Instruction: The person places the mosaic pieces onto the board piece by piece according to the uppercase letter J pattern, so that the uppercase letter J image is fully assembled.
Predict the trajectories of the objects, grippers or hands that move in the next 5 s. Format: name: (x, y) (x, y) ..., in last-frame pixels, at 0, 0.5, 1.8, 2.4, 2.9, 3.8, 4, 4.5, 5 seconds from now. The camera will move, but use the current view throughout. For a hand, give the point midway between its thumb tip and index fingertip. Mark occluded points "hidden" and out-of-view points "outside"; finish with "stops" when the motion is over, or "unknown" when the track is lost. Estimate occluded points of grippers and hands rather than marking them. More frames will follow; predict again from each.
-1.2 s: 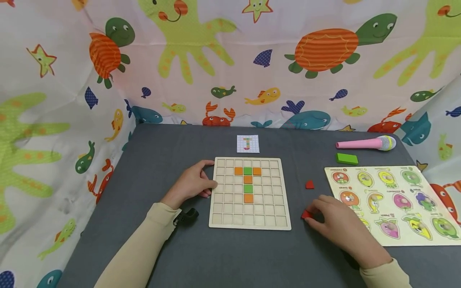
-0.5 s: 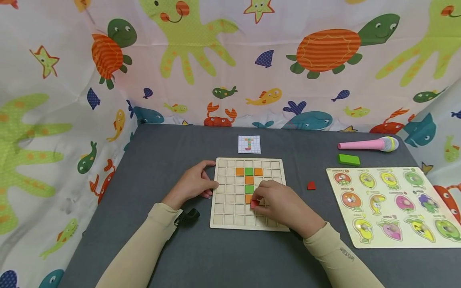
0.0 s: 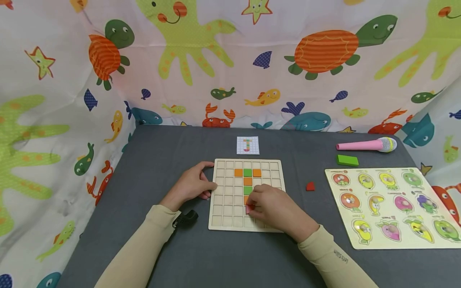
red quarter-circle mosaic tile: (310, 187) (310, 187) (310, 187) (310, 187) (310, 187) (305, 188) (293, 187) (252, 196) (238, 207)
right hand: (252, 210) (252, 210) (253, 206) (298, 193) (313, 190) (305, 190) (294, 189) (256, 198) (243, 207)

